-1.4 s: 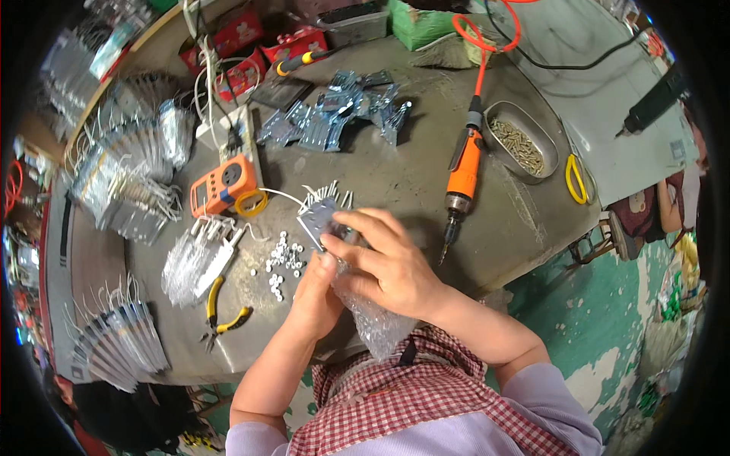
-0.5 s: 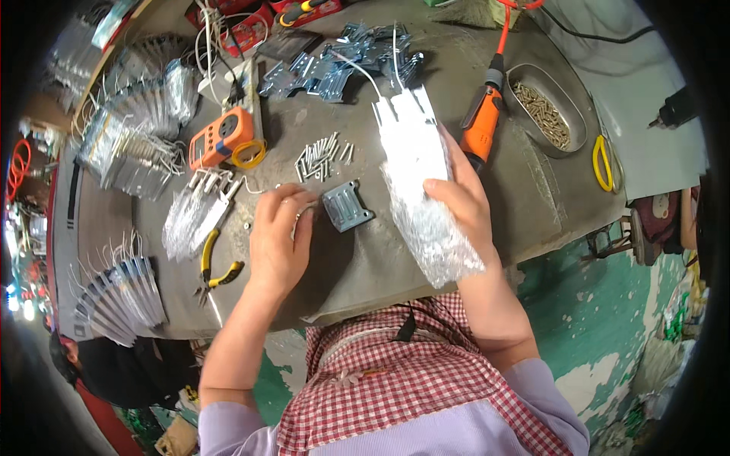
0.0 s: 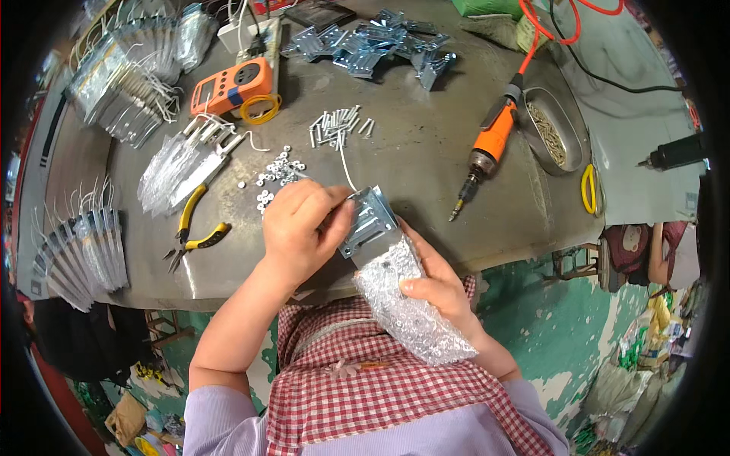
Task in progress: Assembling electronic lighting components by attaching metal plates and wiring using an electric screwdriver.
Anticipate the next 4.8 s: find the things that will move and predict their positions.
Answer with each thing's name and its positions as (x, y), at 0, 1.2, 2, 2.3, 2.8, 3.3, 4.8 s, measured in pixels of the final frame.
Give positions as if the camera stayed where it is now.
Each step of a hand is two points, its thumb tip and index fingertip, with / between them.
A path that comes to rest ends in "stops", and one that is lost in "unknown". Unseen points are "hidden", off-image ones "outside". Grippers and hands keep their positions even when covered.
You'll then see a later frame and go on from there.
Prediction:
orange electric screwdriver: (494, 135) (515, 175) (501, 241) (493, 243) (489, 241) (489, 235) (490, 232)
bubble-wrapped component with white wires: (399, 285) (361, 292) (362, 290) stops
ribbed metal plate: (367, 222) (364, 243) (356, 246) stops
left hand: (347, 208)/(344, 199) (368, 277)/(347, 277) (359, 280)/(338, 274) (348, 258)/(337, 251) (279, 198)/(282, 187) (338, 269)/(337, 261) (371, 286)/(344, 275)
right hand: (408, 284)/(384, 222) (506, 187)/(508, 151) (507, 245)/(494, 211) (503, 246)/(492, 214) (498, 237)/(486, 207) (503, 230)/(486, 203) (504, 226)/(487, 202)

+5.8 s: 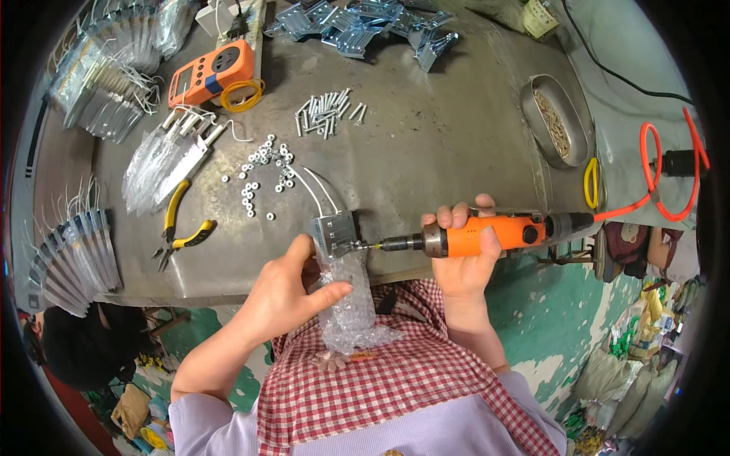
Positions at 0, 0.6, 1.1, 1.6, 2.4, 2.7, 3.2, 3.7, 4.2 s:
orange electric screwdriver: (485, 236) (491, 236) (522, 241) (500, 241) (497, 240) (497, 234) (507, 192) (474, 130) (474, 130)
bubble-wrapped component with white wires: (346, 283) (351, 283) (342, 266) (354, 207) (354, 207) (354, 207) (342, 210) (421, 263) (391, 286)
ribbed metal plate: hidden hidden hidden hidden hidden hidden hidden (375, 306) (368, 330)
left hand: (346, 288)/(313, 264) (346, 284)/(325, 248) (353, 282)/(321, 251) (311, 228)/(324, 221) (328, 247)/(330, 237) (339, 256)/(341, 245) (350, 270)/(333, 247) (373, 312)/(370, 269) (374, 369)/(336, 333)
right hand: (495, 233)/(483, 196) (505, 233)/(494, 194) (534, 244)/(525, 187) (515, 233)/(502, 204) (521, 235)/(503, 201) (517, 232)/(498, 202) (519, 176)/(495, 156) (480, 228)/(432, 190) (447, 215)/(423, 196)

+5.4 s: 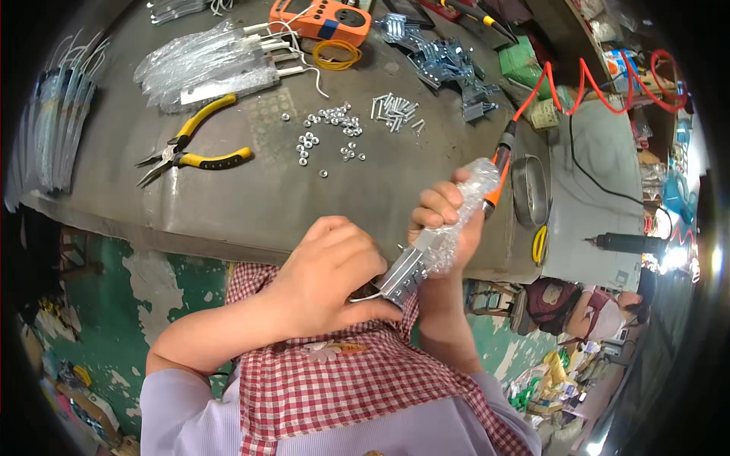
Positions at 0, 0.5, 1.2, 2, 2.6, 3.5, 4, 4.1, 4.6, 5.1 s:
orange electric screwdriver: (497, 177) (497, 177) (484, 253) (492, 262) (480, 260) (506, 177) stops
bubble-wrapped component with white wires: (439, 237) (401, 213) (407, 206) (397, 203) (399, 201) (428, 164) (440, 169) (450, 179) (440, 210) (436, 207)
ribbed metal plate: (401, 277) (377, 269) (381, 259) (364, 262) (370, 264) hidden hidden hidden hidden hidden
left hand: (389, 312)/(372, 275) (376, 303)/(365, 288) (384, 277)/(365, 246) (374, 264)/(346, 254) (382, 266)/(362, 249) (382, 194)/(376, 167) (405, 116)/(399, 105) (425, 189)/(417, 165) (343, 84)/(344, 79) (338, 57)/(343, 48)
right hand: (483, 198)/(469, 172) (437, 191)/(445, 179) (489, 257)/(480, 223) (500, 267)/(491, 239) (491, 264)/(480, 240) (389, 243)/(409, 201) (400, 261)/(446, 197) (422, 253)/(470, 195) (448, 248)/(464, 221) (449, 238)/(464, 210)

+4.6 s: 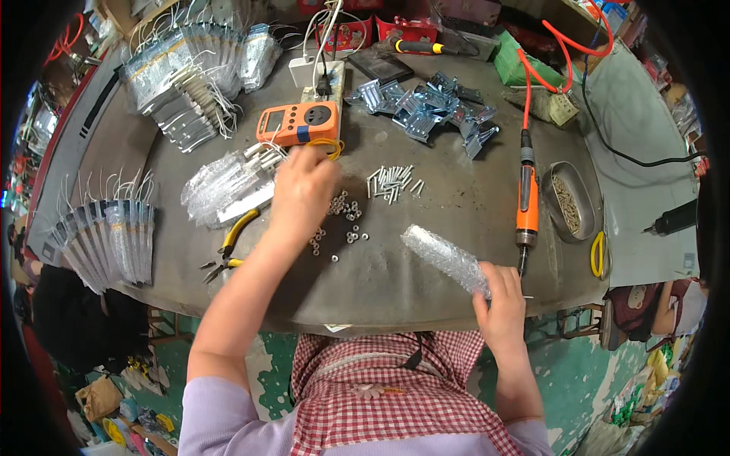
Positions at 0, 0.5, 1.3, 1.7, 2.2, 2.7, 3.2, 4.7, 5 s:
bubble-wrapped component with white wires: (456, 262) (453, 260) (430, 205) (428, 227) (338, 268) (102, 265) (105, 244) hidden hidden
bubble-wrapped component with white wires: hidden hidden hidden hidden hidden hidden hidden (366, 305) (387, 316)
ribbed metal plate: hidden hidden hidden hidden hidden hidden hidden (465, 238) (402, 271)
ribbed metal plate: hidden hidden hidden hidden hidden (475, 143) (447, 182) (454, 182) (454, 182)
yellow rubber band: hidden (325, 174) (424, 262) (470, 253) hidden hidden hidden hidden hidden
left hand: (332, 175)/(331, 172) (315, 157)/(315, 149) (376, 287)/(394, 248) (281, 267)/(397, 241) (334, 282)/(362, 227) (121, 232)/(95, 235) (157, 213)/(141, 198) (370, 281)/(375, 252) (398, 295)/(405, 277)
right hand: (479, 295)/(485, 266) (479, 284)/(486, 253) (453, 249)/(451, 221) (451, 270)/(472, 235) (373, 270)/(368, 226) (491, 158)/(484, 136) (467, 177)/(471, 164) (469, 231)/(476, 224) (422, 262)/(430, 255)

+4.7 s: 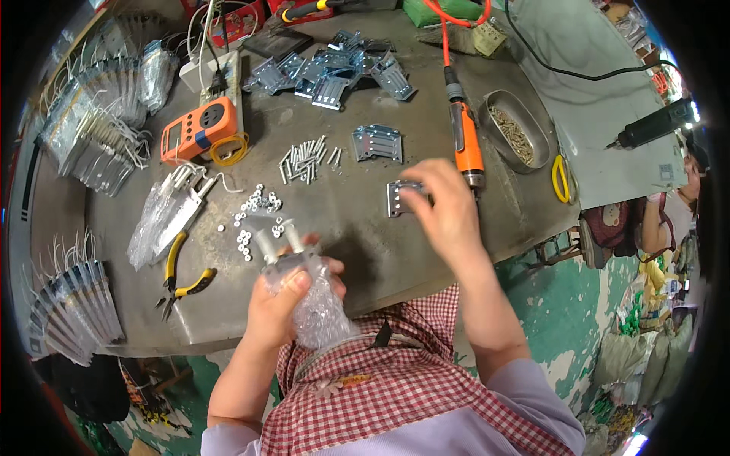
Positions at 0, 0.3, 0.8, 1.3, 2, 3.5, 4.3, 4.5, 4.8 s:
bubble-wrapped component with white wires: (313, 299) (340, 303) (285, 298) (292, 289) (289, 296) (279, 283) (336, 272) (371, 226) (463, 208)
ribbed metal plate: (405, 198) (341, 252) (269, 246) (275, 238) (271, 247) (257, 234) (323, 206) (361, 168) hidden
left hand: (305, 275)/(310, 239) (343, 280)/(350, 256) (249, 261)/(298, 262) (258, 254)/(304, 254) (256, 264)/(304, 263) (245, 253)/(283, 242) (327, 252)/(347, 229) (408, 229)/(384, 188) (379, 130)/(379, 115)
right hand: (408, 189)/(414, 179) (360, 238)/(367, 228) (350, 165)/(344, 158) (316, 236)/(309, 228) (333, 244)/(321, 226) (323, 170)/(321, 163) (333, 255)/(321, 222) (362, 257)/(374, 186) (472, 210)/(477, 161)

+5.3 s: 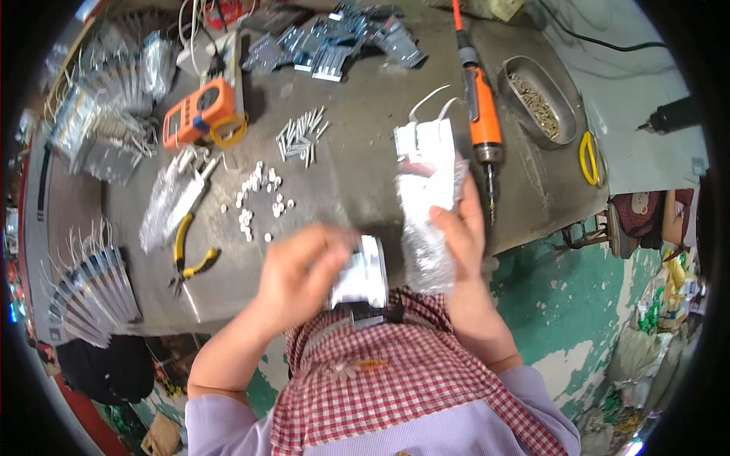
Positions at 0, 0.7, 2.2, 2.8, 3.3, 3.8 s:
orange electric screwdriver: (482, 112) (482, 112) (482, 112) (482, 112) (506, 173) (496, 225)
bubble-wrapped component with white wires: (430, 205) (446, 271) (377, 283) (352, 293) (362, 293) (356, 296)
ribbed metal plate: hidden hidden hidden (345, 233) (365, 246) (353, 244)
ribbed metal plate: (358, 274) hidden (345, 226) (339, 234) (361, 247) (346, 246)
left hand: (342, 251)/(350, 237) (370, 272)/(366, 257) (322, 208)/(325, 194) (352, 262)/(332, 258) (362, 279)/(348, 268) (354, 280)/(339, 269)
right hand: (436, 210)/(445, 154) (455, 277)/(467, 209) (384, 281)/(362, 226) (373, 295)/(365, 241) (506, 175)/(494, 143) (517, 218)/(501, 185)

